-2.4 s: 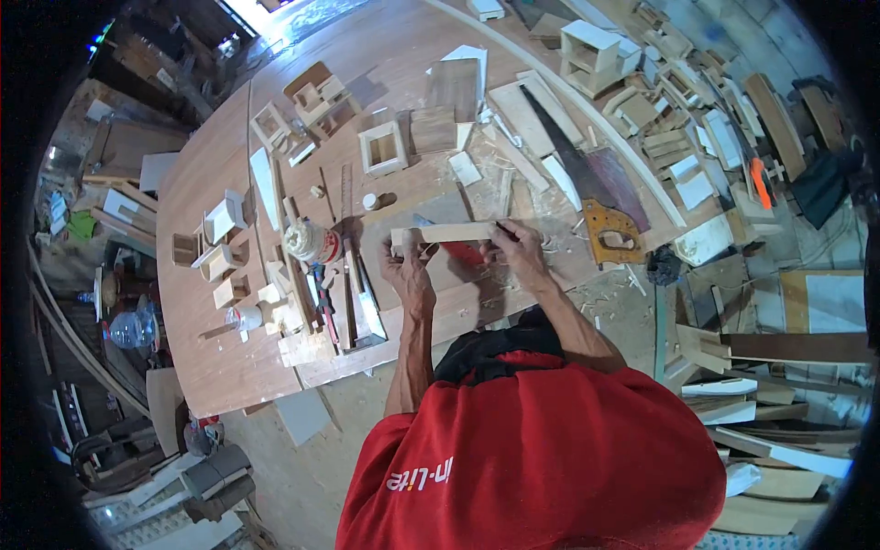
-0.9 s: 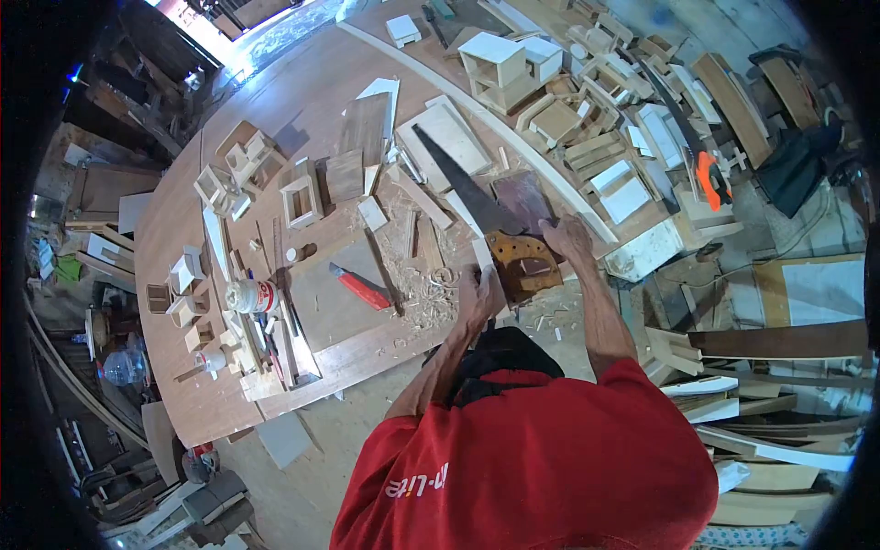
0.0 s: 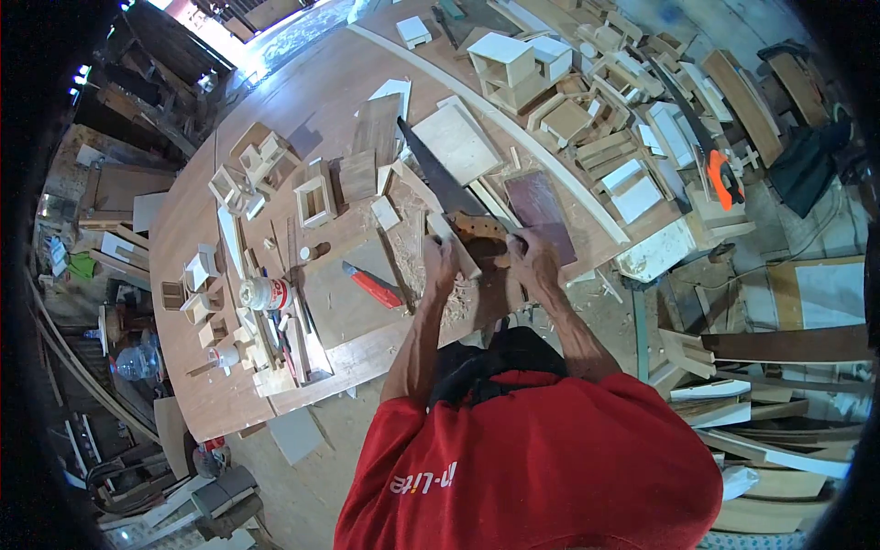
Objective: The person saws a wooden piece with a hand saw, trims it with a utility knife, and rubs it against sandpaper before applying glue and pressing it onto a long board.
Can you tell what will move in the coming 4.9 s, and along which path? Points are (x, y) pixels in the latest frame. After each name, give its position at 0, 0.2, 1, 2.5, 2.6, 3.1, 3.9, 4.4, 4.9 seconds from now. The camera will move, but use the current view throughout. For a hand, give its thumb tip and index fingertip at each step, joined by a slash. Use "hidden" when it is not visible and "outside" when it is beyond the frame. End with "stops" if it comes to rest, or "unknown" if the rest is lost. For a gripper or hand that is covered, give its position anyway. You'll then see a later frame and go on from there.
short pale wooden piece: (452, 245) (439, 246) (435, 256) (321, 241) (325, 264) (341, 255) (357, 275) (353, 278) (346, 274)
board faced with maroon sandpaper: (540, 217) (538, 215) (470, 243) (334, 300) (337, 256) (342, 240) (380, 283) (390, 274) (389, 278)
left hand: (450, 232)/(447, 238) (436, 235)/(430, 241) (429, 241)/(424, 217) (311, 240)/(316, 219) (312, 249)/(313, 226) (325, 241)/(331, 221) (354, 285)/(345, 260) (353, 291)/(346, 265) (337, 260)/(350, 257)
right hand: (508, 245)/(516, 238) (546, 249)/(572, 224) (473, 293)/(492, 266) (328, 309)/(330, 272) (321, 272)/(328, 252) (327, 247)/(338, 225) (364, 290)/(371, 268) (373, 280)/(386, 273) (380, 284)/(386, 252)

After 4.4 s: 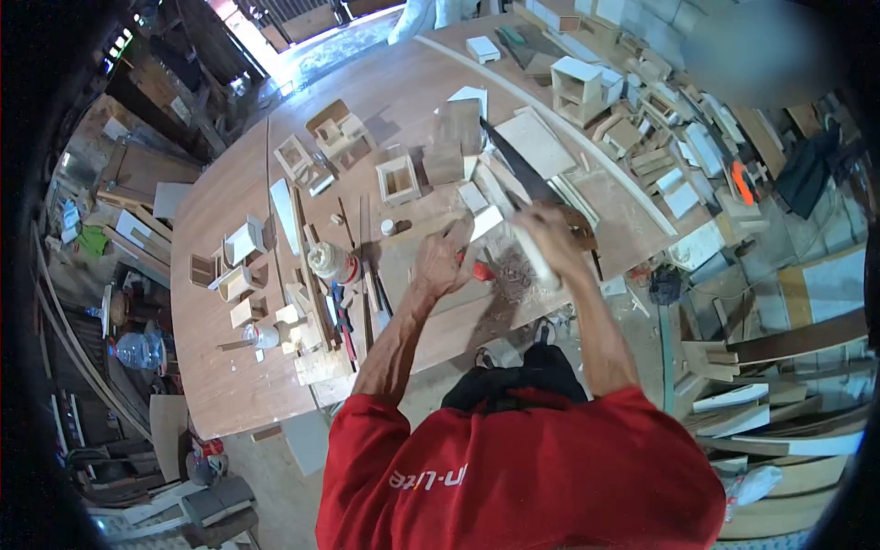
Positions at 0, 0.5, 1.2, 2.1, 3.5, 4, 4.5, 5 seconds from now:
short pale wooden piece: (476, 230) (463, 230) (469, 239) (447, 199) (445, 228) (435, 209) (442, 213) (450, 215)
board faced with maroon sandpaper: (518, 225) (515, 230) (508, 215) (480, 253) (519, 259) (496, 257) (512, 237) (501, 267)
left hand: (475, 243)/(470, 218) (459, 213)/(466, 215) (475, 222)/(471, 196) (446, 179)/(455, 176) (429, 195)/(436, 207) (410, 182)/(422, 196) (409, 185)/(427, 198) (426, 194)/(434, 186)
right hand: (515, 222)/(514, 225) (519, 227)/(514, 206) (504, 230)/(507, 195) (480, 253)/(486, 224) (533, 247)/(509, 246) (518, 236)/(496, 241) (527, 221)/(507, 223) (506, 268)/(498, 245)

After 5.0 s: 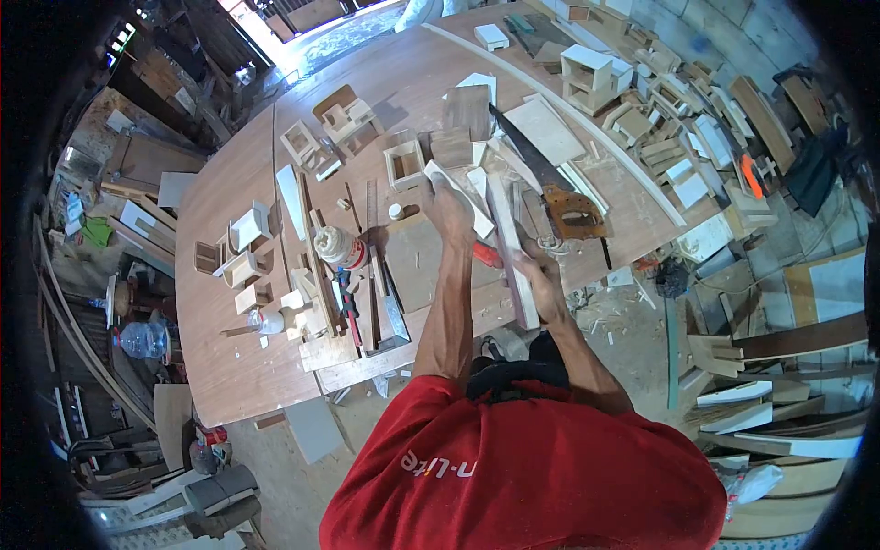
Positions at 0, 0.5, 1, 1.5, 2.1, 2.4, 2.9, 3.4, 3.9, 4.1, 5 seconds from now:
short pale wooden piece: (459, 198) (484, 216) (484, 233) (477, 241) (490, 256) (476, 241) (488, 260) (473, 246) (486, 259) (470, 239) (492, 258)
board faced with maroon sandpaper: (512, 250) (501, 220) (499, 234) (535, 232) (516, 251) (498, 281) (527, 221) (526, 246) (503, 236) (494, 277) (509, 228)
left hand: (435, 177)/(443, 169) (463, 179)/(476, 166) (473, 204)/(479, 194) (482, 221)/(485, 214) (492, 233)/(494, 223) (470, 222)/(473, 210) (486, 235)/(492, 227) (468, 229)/(476, 228) (481, 226)/(491, 218) (458, 214)/(465, 210) (486, 226)/(500, 233)
right hand: (516, 251)/(509, 228) (499, 233)/(502, 208) (497, 234)/(494, 211) (543, 222)/(530, 222) (515, 248)/(514, 229) (502, 281)/(501, 256) (530, 209)/(519, 215) (526, 244)/(524, 233) (502, 237)/(500, 223) (495, 276)/(492, 262) (506, 225)/(506, 218)

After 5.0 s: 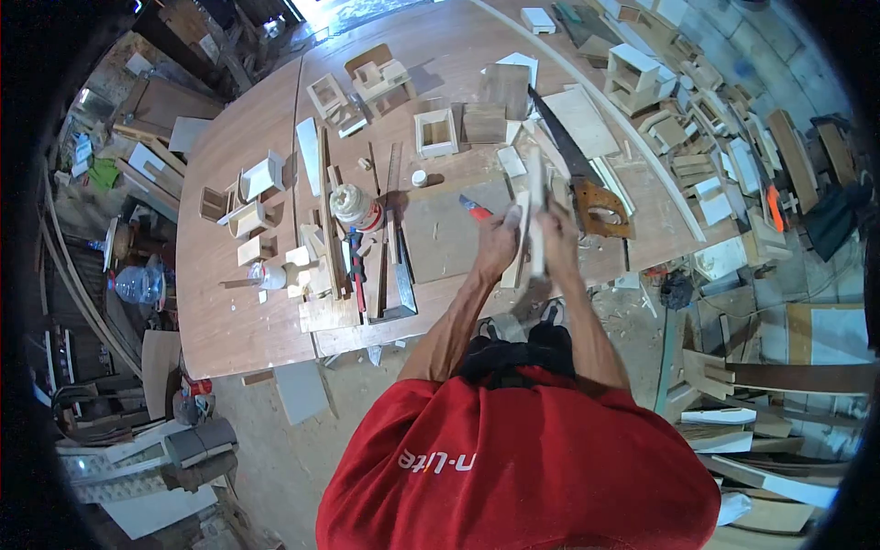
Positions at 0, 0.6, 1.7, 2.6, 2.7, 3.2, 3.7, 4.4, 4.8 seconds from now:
short pale wooden piece: (517, 241) (432, 238) (455, 216) (480, 207) stops
board faced with maroon sandpaper: (538, 213) (537, 205) (549, 201) (551, 193) stops
red utility knife: (481, 213) (481, 213) (481, 213) (506, 196) (504, 216) (497, 219) stops
long thin wooden strip: (610, 109) (610, 109) (610, 109) (610, 109) (610, 109) (604, 107) (594, 99) (575, 109) (482, 195)
left hand: (516, 207)/(528, 216) (444, 244)/(430, 243) (460, 228)/(448, 219) (510, 202)/(498, 183) (548, 211)/(546, 186) (571, 223)/(566, 202) (572, 218)/(568, 203) (558, 159)/(556, 170) (511, 239)/(478, 195)
right hand: (537, 209)/(536, 202) (525, 216)/(544, 184) (539, 212)/(554, 181) (597, 188)/(606, 172) (598, 198)/(608, 178) (663, 204)/(675, 189) (660, 196)/(663, 191) (653, 250)/(650, 258) (641, 316)/(639, 308)

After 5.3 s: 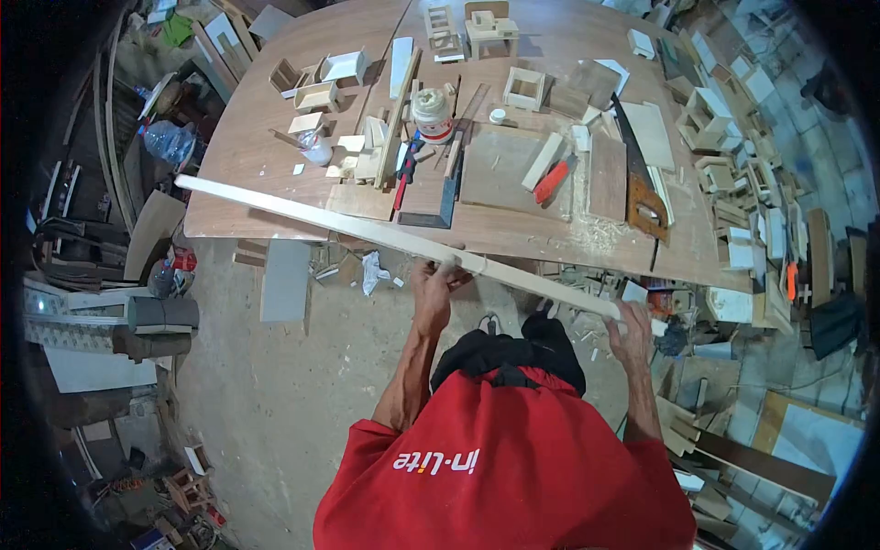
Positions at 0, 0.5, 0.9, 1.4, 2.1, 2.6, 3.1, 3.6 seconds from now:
red utility knife: (554, 177) (554, 177) (554, 177) (554, 177) (554, 177) (562, 167) (557, 169) (664, 206)
long thin wooden strip: (437, 253) (440, 246) (458, 239) (466, 234) (478, 241) stops
left hand: (454, 257)/(457, 250) (449, 247)/(454, 251) (461, 236)/(465, 247) (493, 210)/(485, 199) (556, 186)/(541, 155) (545, 185)/(528, 166) (539, 175)/(522, 168) (548, 173)/(534, 168)
right hand: (608, 320)/(618, 304) (597, 293)/(605, 274) (604, 273)/(611, 256) (606, 255)/(616, 237) (583, 208)/(587, 198) (561, 171)/(567, 184) (545, 170)/(557, 183) (661, 204)/(664, 213)

